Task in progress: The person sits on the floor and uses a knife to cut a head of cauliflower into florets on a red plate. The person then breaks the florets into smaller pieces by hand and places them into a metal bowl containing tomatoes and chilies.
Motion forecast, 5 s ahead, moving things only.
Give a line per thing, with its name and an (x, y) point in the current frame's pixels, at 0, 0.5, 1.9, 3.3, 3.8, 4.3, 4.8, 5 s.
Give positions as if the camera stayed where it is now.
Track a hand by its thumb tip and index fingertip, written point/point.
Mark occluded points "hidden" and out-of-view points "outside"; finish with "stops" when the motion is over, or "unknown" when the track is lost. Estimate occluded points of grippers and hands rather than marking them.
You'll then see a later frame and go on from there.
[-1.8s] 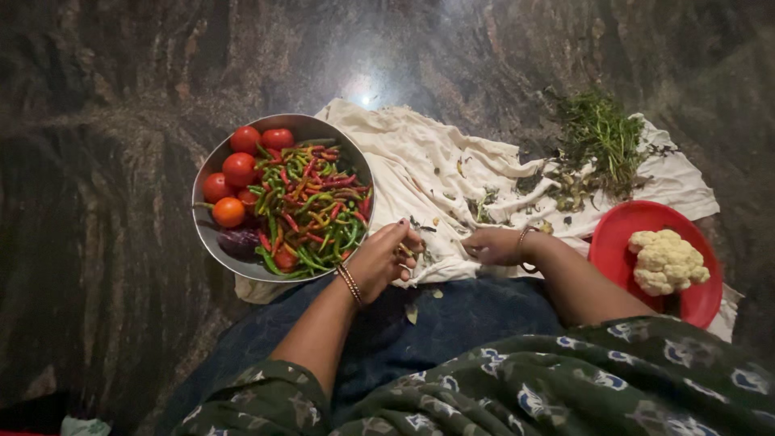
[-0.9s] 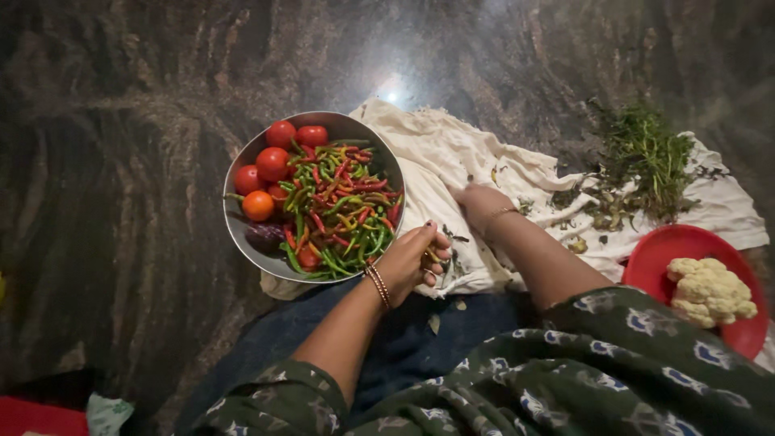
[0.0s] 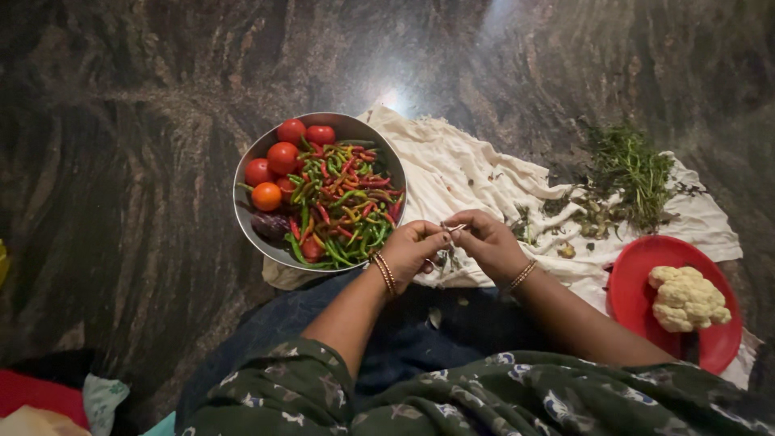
left hand: (446, 237)/(446, 240) (451, 242)/(451, 248) (437, 223)/(441, 234) (441, 244)/(447, 243) (431, 253)/(440, 249) (433, 255)/(443, 250) (429, 260)/(441, 256) (426, 261)/(441, 260)
right hand: (454, 236)/(451, 231) (458, 233)/(456, 240) (477, 201)/(480, 187) (569, 171)/(557, 178) (521, 217)/(527, 211) (531, 204)/(530, 197) (541, 265)/(545, 245) (528, 293)/(529, 291)

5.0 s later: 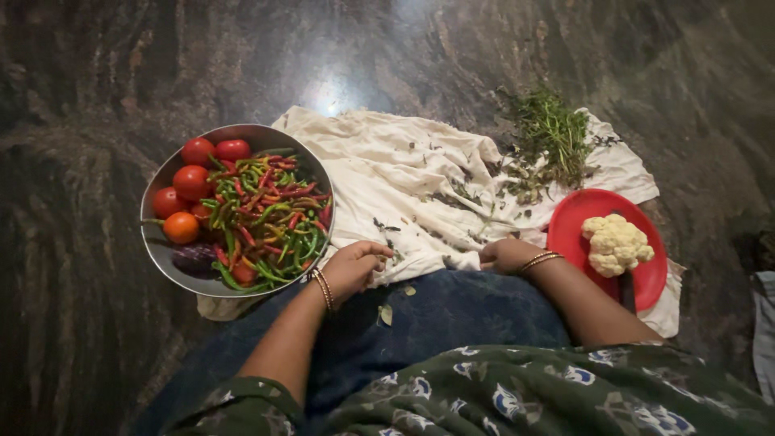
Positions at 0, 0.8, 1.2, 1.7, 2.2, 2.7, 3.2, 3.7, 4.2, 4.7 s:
red plate: (607, 249) (607, 249) (607, 249) (607, 249) (607, 249) (607, 249) (600, 243) (608, 249) (581, 231) (444, 323)
black-handled knife: (625, 282) (625, 282) (625, 282) (625, 282) (625, 282) (612, 263) (655, 261) (657, 292) (643, 273) (545, 218)
left hand: (376, 262)/(391, 257) (378, 255)/(383, 254) (375, 255)/(381, 254) (363, 237)/(370, 239) (253, 211)/(261, 182) (298, 256)/(319, 250) (298, 265)/(311, 260) (308, 266)/(318, 260) (341, 271)/(342, 267) (462, 357)/(385, 267)
right hand: (484, 270)/(486, 268) (508, 196)/(521, 179) (454, 207)/(444, 194) (489, 248)/(483, 231) (528, 240)/(531, 226) (609, 284)/(631, 279) (619, 287)/(645, 295) (630, 286)/(648, 281) (619, 266)/(621, 265) (513, 294)/(509, 275)

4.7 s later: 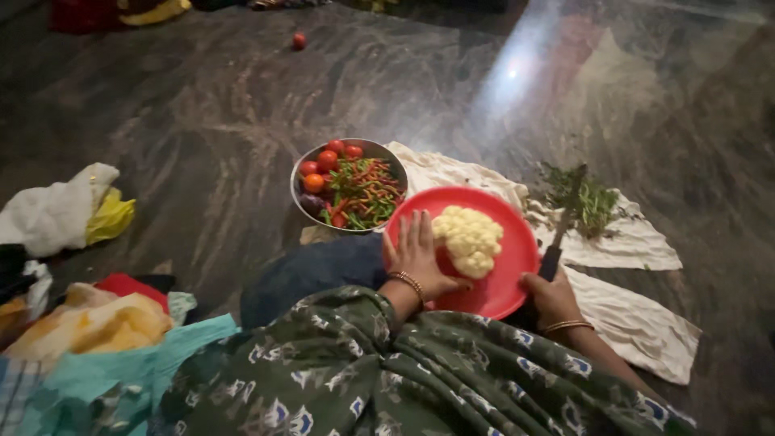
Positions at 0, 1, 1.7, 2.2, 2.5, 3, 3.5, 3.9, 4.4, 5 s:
cauliflower head: (466, 240) (432, 249) (436, 244) (443, 243) (446, 245) (447, 244) (451, 244) (445, 243) (445, 244) (423, 242)
black-handled knife: (562, 226) (471, 233) (482, 227) (493, 240) (486, 245) (480, 251) (470, 246) (459, 240) (462, 246) (487, 227)
left hand: (469, 285)/(434, 206) (429, 246)/(415, 240) (432, 245)/(405, 215) (451, 259)/(429, 214) (455, 258)/(440, 217) (459, 262)/(445, 216) (462, 260)/(445, 219) (456, 259)/(442, 219) (454, 256)/(443, 219) (425, 245)/(417, 208)
right hand: (524, 276)/(526, 265) (493, 269)/(491, 273) (497, 276)/(495, 261) (514, 293)/(517, 266) (515, 296)/(516, 265) (508, 298)/(507, 267) (491, 289)/(491, 254) (480, 279)/(477, 248) (483, 288)/(479, 254) (503, 276)/(506, 248)

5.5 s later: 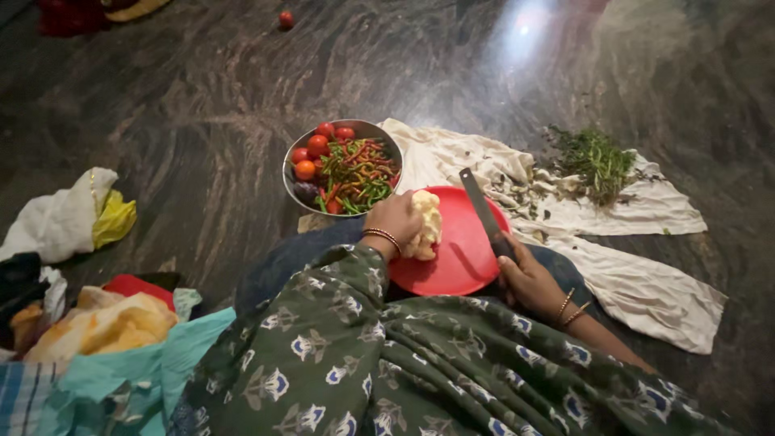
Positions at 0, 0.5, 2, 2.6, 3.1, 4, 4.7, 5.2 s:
black-handled knife: (484, 216) (469, 215) (448, 239) (454, 239) (447, 242) (462, 233) (472, 248) (490, 238)
left hand: (419, 208)/(413, 198) (427, 239)/(411, 195) (423, 232)/(418, 206) (422, 226)/(418, 207) (424, 230)/(417, 209) (424, 221)/(429, 214) (420, 225)/(427, 217) (422, 238)/(419, 221)
right hand: (501, 261)/(500, 235) (493, 268)/(495, 233) (472, 272)/(461, 240) (485, 276)/(475, 242) (476, 276)/(463, 248) (497, 281)/(486, 241) (512, 288)/(500, 251) (527, 287)/(521, 248)

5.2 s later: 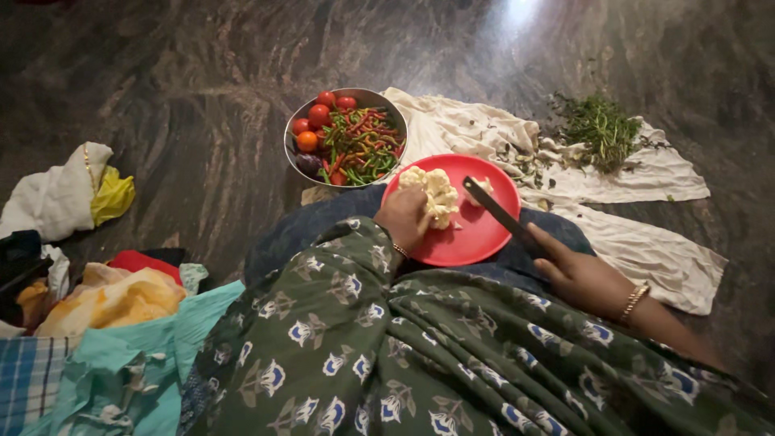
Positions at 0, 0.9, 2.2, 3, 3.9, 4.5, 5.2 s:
cauliflower head: (430, 197) (428, 200) (427, 200) (427, 200) (441, 203) (444, 212) (447, 211)
black-handled knife: (500, 216) (464, 221) (467, 222) (471, 222) (496, 213) (468, 219) (473, 223)
left hand: (430, 215)/(427, 198) (430, 213)/(430, 197) (437, 206)/(422, 187) (431, 206)/(426, 186) (438, 204)/(437, 182) (437, 220)/(444, 209) (439, 216)/(441, 210)
right hand: (537, 266)/(532, 226) (495, 259)/(481, 223) (503, 264)/(493, 228) (505, 258)/(495, 225) (540, 272)/(537, 233) (504, 262)/(498, 229) (506, 255)/(490, 235)

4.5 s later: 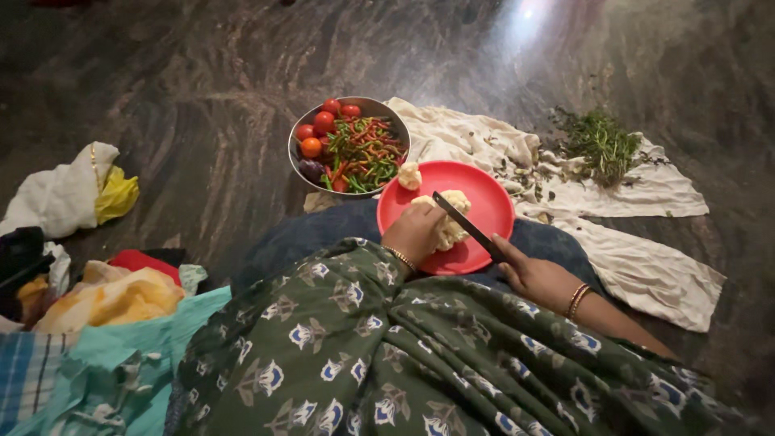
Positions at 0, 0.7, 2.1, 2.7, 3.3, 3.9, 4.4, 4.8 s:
black-handled knife: (467, 226) (472, 231) (485, 222) (507, 228) (467, 233) (467, 240) (477, 237) (478, 242)
left hand: (436, 228)/(443, 216) (438, 224)/(439, 217) (435, 221)/(420, 196) (431, 222)/(419, 200) (434, 223)/(417, 204) (438, 229)/(425, 208) (431, 227)/(425, 203) (421, 220)/(425, 200)
right hand: (503, 270)/(497, 236) (505, 263)/(489, 242) (523, 271)/(520, 234) (540, 275)/(538, 241) (510, 281)/(502, 241) (503, 277)/(493, 248) (515, 261)/(495, 248) (526, 276)/(512, 255)

